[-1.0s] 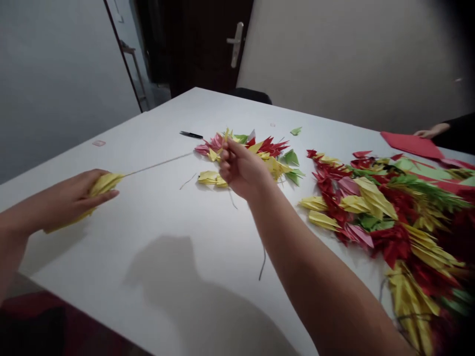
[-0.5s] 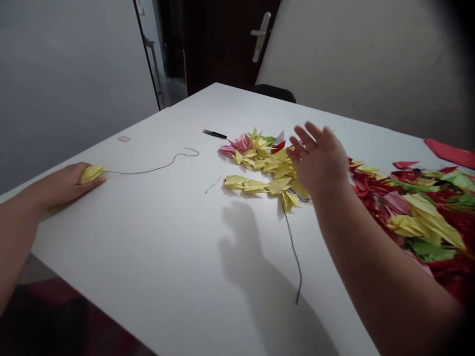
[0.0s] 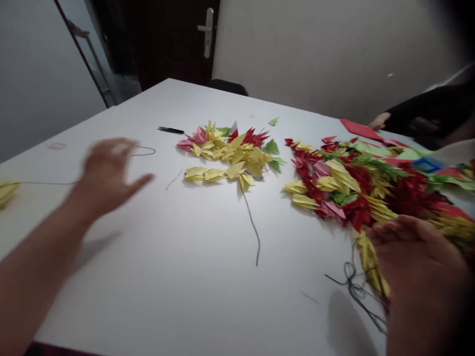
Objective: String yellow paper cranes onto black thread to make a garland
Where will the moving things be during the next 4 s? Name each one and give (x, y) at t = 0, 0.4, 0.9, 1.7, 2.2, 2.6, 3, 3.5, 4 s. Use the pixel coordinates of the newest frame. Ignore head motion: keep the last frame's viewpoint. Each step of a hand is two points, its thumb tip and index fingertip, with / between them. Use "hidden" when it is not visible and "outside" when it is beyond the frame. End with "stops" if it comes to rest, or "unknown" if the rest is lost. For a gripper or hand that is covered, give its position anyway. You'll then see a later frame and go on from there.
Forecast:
short yellow crane garland on black thread: (220, 175) (228, 176) (232, 203) (244, 218) (248, 213) (232, 203) (230, 196) (212, 171) (203, 169)
left hand: (136, 181)/(123, 147) (271, 271)/(267, 228) outside/(319, 297) (262, 264)/(273, 239) (208, 189)/(210, 184) (193, 182)/(199, 177) (186, 174)/(191, 166) (175, 159)/(170, 145) (232, 193)/(233, 177)
right hand: (410, 223)/(403, 222) (379, 232)/(366, 230) (311, 238)/(301, 237) (291, 258)/(292, 260) (301, 238)/(303, 247) (315, 229)/(312, 231) (319, 229)/(317, 228) (294, 195)/(292, 189) (318, 208)/(313, 201)

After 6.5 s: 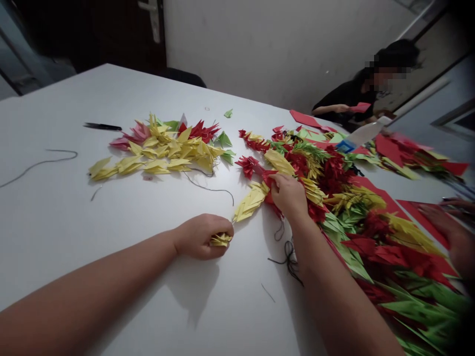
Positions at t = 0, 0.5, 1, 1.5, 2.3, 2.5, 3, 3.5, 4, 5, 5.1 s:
yellow crane garland on thin grey thread: (245, 208) (243, 211) (245, 214) (225, 230) (183, 255) (191, 258) (186, 244) (196, 231) (206, 221) (215, 231) (210, 230)
red and pink paper crane bunch: (263, 179) (267, 192) (264, 184) (281, 196) (270, 200) stops
left hand: (225, 245)/(225, 245) (225, 235)/(223, 237) (224, 238)/(218, 240) (193, 254)/(181, 254) (122, 224)/(122, 226) (144, 256)/(147, 232) (154, 251)/(151, 257) (143, 232)/(145, 236) (161, 274)/(156, 245) (134, 253)/(138, 255) (135, 253)/(140, 254)
right hand: (274, 183)/(268, 177) (286, 184)/(280, 183) (277, 196)/(273, 193) (302, 193)/(299, 190) (221, 248)/(224, 241) (230, 235)/(236, 233) (222, 238)/(224, 228) (235, 222)/(237, 212) (240, 216)/(242, 206) (251, 208)/(250, 202) (245, 208)/(247, 199)

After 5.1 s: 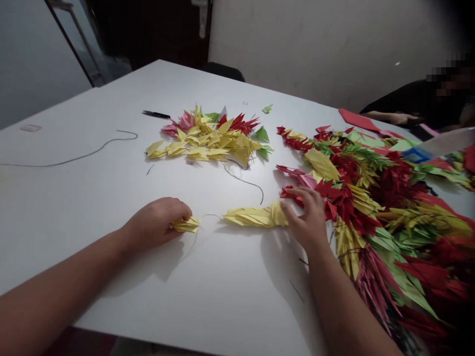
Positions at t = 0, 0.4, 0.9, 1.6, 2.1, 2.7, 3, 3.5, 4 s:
yellow crane garland on thin grey thread: (245, 217) (243, 217) (242, 215) (243, 217) (245, 220) (223, 227) (209, 225) (211, 227) (215, 226)
left hand: (180, 221)/(184, 223) (188, 224)/(189, 227) (190, 228)/(184, 228) (206, 241)/(214, 213) (207, 241)/(221, 235) (191, 220)/(204, 214) (173, 205)/(181, 197) (184, 214)/(181, 209) (188, 221)/(202, 222)
right hand: (283, 202)/(285, 194) (202, 237)/(207, 239) (219, 237)/(212, 244) (213, 245)/(204, 250) (231, 231)/(221, 239) (266, 203)/(260, 214) (257, 206)/(254, 219) (269, 208)/(258, 218) (292, 243)/(276, 253)

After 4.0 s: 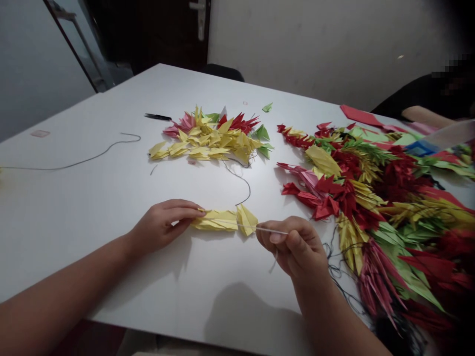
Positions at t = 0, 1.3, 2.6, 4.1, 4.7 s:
yellow crane garland on thin grey thread: (217, 221) (211, 229) (225, 229) (236, 227) (237, 234)
left hand: (191, 217)/(205, 218) (201, 233)/(202, 231) (153, 198)/(153, 194) (223, 225)/(225, 206) (229, 231)/(227, 233)
right hand: (291, 234)/(275, 244) (308, 209)/(285, 210) (256, 235)/(255, 235) (238, 236)/(239, 213) (246, 243)/(248, 239)

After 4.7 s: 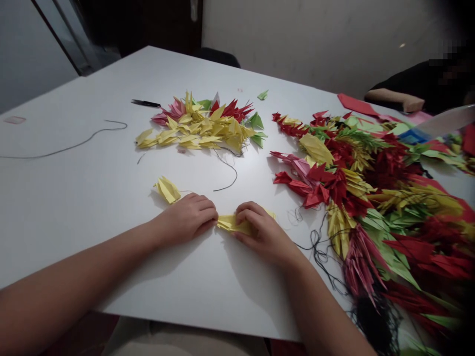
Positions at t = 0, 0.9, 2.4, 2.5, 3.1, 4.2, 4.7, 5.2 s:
yellow crane garland on thin grey thread: (226, 222) (213, 215) (212, 229) (210, 226) (204, 212) (199, 219) (182, 217) (158, 208)
left hand: (217, 219)/(216, 221) (196, 208)/(190, 213) (218, 227)/(210, 229) (215, 220)/(208, 226) (170, 201)/(176, 174) (167, 193)/(172, 199) (150, 162)/(157, 160) unknown
right hand: (235, 231)/(236, 226) (252, 218)/(251, 202) (248, 229)/(243, 217) (249, 241)/(243, 224) (264, 225)/(271, 229) (183, 196)/(178, 192) (129, 194)/(145, 198) (113, 56)/(83, 100)

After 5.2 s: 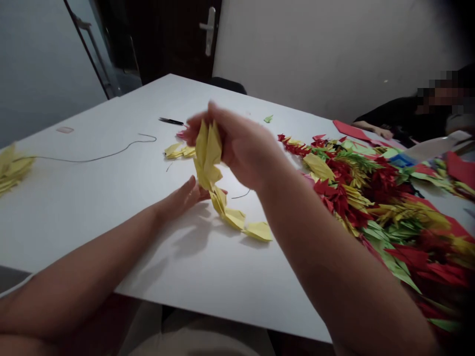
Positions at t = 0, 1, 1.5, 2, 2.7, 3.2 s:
yellow crane garland on thin grey thread: (219, 200) (240, 217) (233, 204) (225, 199) (230, 206) (241, 201)
right hand: (208, 102)/(190, 126) (325, 202)/(316, 197) (362, 215)/(350, 206) (210, 210)/(216, 180) (242, 215)/(238, 201) (251, 212)/(246, 199)

